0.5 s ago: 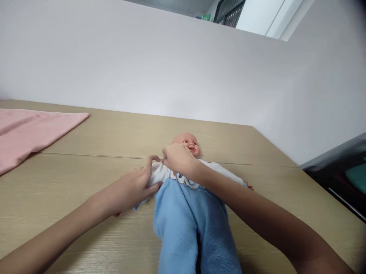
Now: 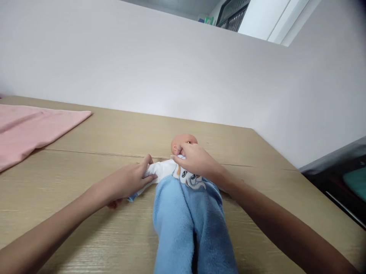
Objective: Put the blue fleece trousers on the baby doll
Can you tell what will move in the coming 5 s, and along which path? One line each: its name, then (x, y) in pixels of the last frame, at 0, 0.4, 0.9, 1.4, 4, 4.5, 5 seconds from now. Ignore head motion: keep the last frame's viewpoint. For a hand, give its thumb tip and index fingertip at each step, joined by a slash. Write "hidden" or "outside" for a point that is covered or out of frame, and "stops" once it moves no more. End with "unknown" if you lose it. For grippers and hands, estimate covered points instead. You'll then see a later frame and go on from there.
baby doll in white top: (184, 170) (186, 171) (181, 174) (188, 178) (185, 176) (184, 177) (189, 174)
left hand: (156, 174)/(150, 171) (156, 174)/(156, 166) (212, 178)/(209, 176) (224, 184)/(222, 183) (206, 161)/(204, 156) (202, 163)/(202, 159) (192, 171)/(187, 169)
right hand: (176, 156)/(179, 156) (212, 182)/(212, 179) (233, 199)/(230, 177) (227, 175)/(235, 162) unknown

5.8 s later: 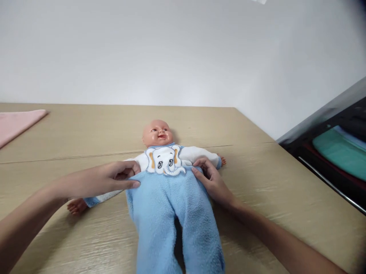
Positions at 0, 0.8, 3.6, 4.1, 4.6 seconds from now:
baby doll in white top: (164, 164) (164, 165) (142, 159) (144, 160) (147, 160)
blue fleece trousers with elephant bib: (172, 207) (172, 209) (141, 211) (142, 213) (145, 210)
left hand: (140, 184)/(137, 184) (198, 166)/(197, 153) (90, 137)/(122, 135) (88, 137)/(122, 135) (78, 140)/(122, 136)
right hand: (193, 169)/(195, 168) (201, 183)/(217, 197) (148, 166)/(161, 167) (145, 174)/(155, 171) (165, 187)/(170, 183)

